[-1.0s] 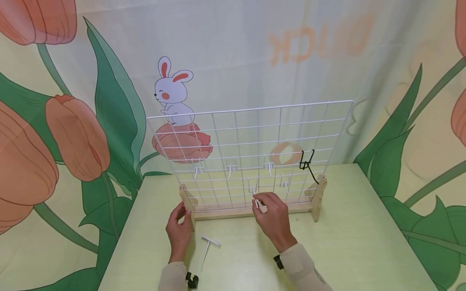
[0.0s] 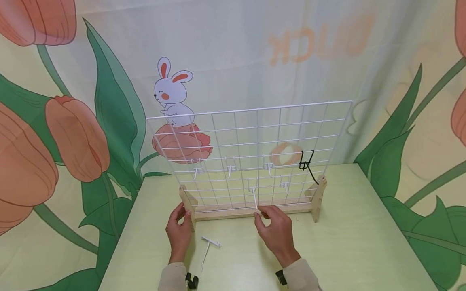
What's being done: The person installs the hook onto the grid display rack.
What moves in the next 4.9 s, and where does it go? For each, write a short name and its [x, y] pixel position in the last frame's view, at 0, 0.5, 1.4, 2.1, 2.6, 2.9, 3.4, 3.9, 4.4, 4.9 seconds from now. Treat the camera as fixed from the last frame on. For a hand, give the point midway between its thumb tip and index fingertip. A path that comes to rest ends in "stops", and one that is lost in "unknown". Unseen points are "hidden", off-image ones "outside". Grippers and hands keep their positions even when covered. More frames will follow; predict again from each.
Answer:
right hand: [254, 206] [244, 219] [220, 234] [218, 235] [218, 234] [219, 231] [219, 225] [219, 223] [220, 227] [219, 234]

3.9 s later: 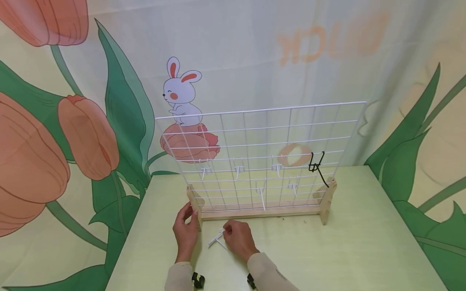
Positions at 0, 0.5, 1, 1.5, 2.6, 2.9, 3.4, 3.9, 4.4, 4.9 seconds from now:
white wire hook: [218, 240] [218, 241] [218, 240] [218, 240] [220, 241] [222, 242] [225, 240] [228, 232] [226, 214] [225, 204]
right hand: [225, 223] [227, 228] [225, 234] [223, 236] [227, 232] [228, 232] [229, 226] [231, 220] [230, 209] [228, 200]

